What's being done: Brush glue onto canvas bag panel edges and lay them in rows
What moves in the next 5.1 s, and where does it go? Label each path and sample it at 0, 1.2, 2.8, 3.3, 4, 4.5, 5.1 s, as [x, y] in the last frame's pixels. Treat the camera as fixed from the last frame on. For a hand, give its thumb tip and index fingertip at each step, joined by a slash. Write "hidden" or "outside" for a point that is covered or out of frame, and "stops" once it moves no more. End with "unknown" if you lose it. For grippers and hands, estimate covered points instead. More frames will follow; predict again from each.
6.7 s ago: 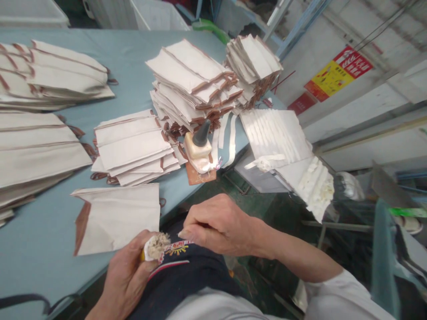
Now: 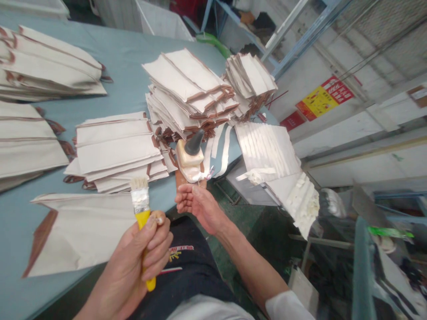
yellow-handled glue brush: [143, 224] [147, 235] hidden [145, 247] [148, 277] [150, 264] [151, 251]
left hand: [165, 214]/[159, 234] [159, 227]/[155, 242] unknown
right hand: [190, 189]/[177, 192] [184, 207]/[163, 221] [196, 214]/[198, 242] [201, 223]/[206, 238] [205, 220]/[204, 236] [229, 199]/[216, 232] [211, 206]/[208, 217]

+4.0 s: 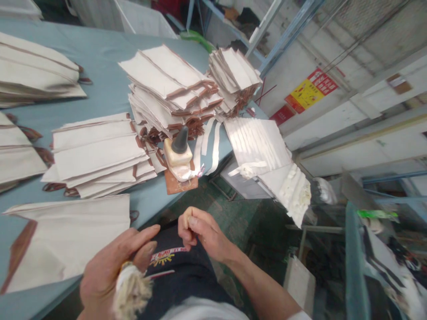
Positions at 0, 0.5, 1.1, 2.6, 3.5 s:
yellow-handled glue brush: [129, 278] [132, 265] [135, 253] [131, 250] [145, 241]
right hand: [187, 215]/[188, 232] [209, 193]/[201, 227] [198, 202]/[197, 214] [196, 210]/[195, 204] [133, 273]/[138, 230]

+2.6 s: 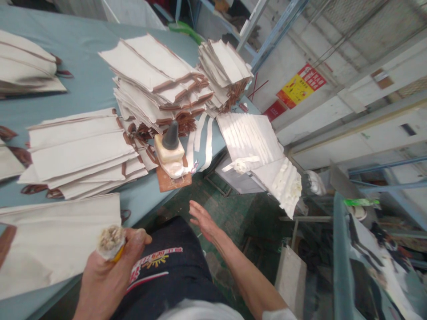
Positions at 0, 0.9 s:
yellow-handled glue brush: [116, 251] [130, 240]
left hand: [143, 229]/[142, 243] [120, 212]/[151, 201]
right hand: [189, 207]/[188, 201] [118, 274]/[123, 229]

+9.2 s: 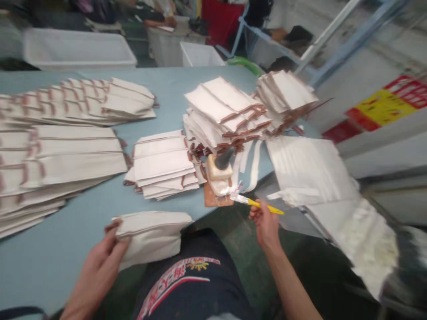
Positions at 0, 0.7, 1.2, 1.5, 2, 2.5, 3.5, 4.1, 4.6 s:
yellow-handled glue brush: [254, 204] [183, 226] outside hidden hidden hidden hidden hidden hidden
canvas bag panel with brown trim: [151, 236] [157, 256] outside hidden hidden hidden hidden outside outside
left hand: [131, 232]/[134, 230] [137, 271]/[143, 256] unknown
right hand: [256, 197]/[253, 201] [191, 222]/[183, 222] outside/[89, 303] unknown

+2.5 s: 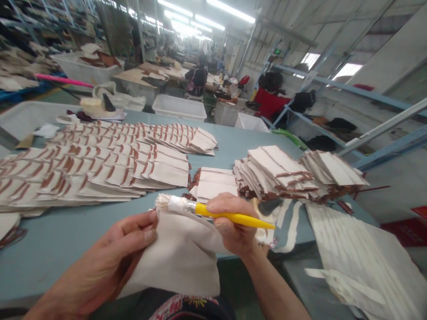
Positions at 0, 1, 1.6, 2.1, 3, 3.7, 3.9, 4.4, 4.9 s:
yellow-handled glue brush: [213, 212] [229, 255] [221, 271] [241, 248] [217, 249] [211, 250] [213, 248] [195, 204] [193, 210]
canvas bag panel with brown trim: [177, 252] [181, 277] [179, 274] [177, 255] [167, 241] [160, 236] [161, 236] [172, 246] [174, 247]
left hand: [167, 236]/[164, 214] [166, 251]/[166, 222] [162, 271]/[164, 225] [158, 263]/[153, 252] [149, 267]/[156, 281] [153, 261]/[162, 271] [154, 265]/[166, 269] [163, 268]/[167, 288] [157, 254]/[175, 251]
right hand: [211, 228]/[204, 215] [231, 276]/[218, 259] [216, 273]/[208, 261] [243, 260]/[230, 247] [211, 261]/[201, 258] [197, 251]/[193, 255] [215, 247]/[205, 252] [190, 206]/[184, 202] [186, 213]/[178, 208]

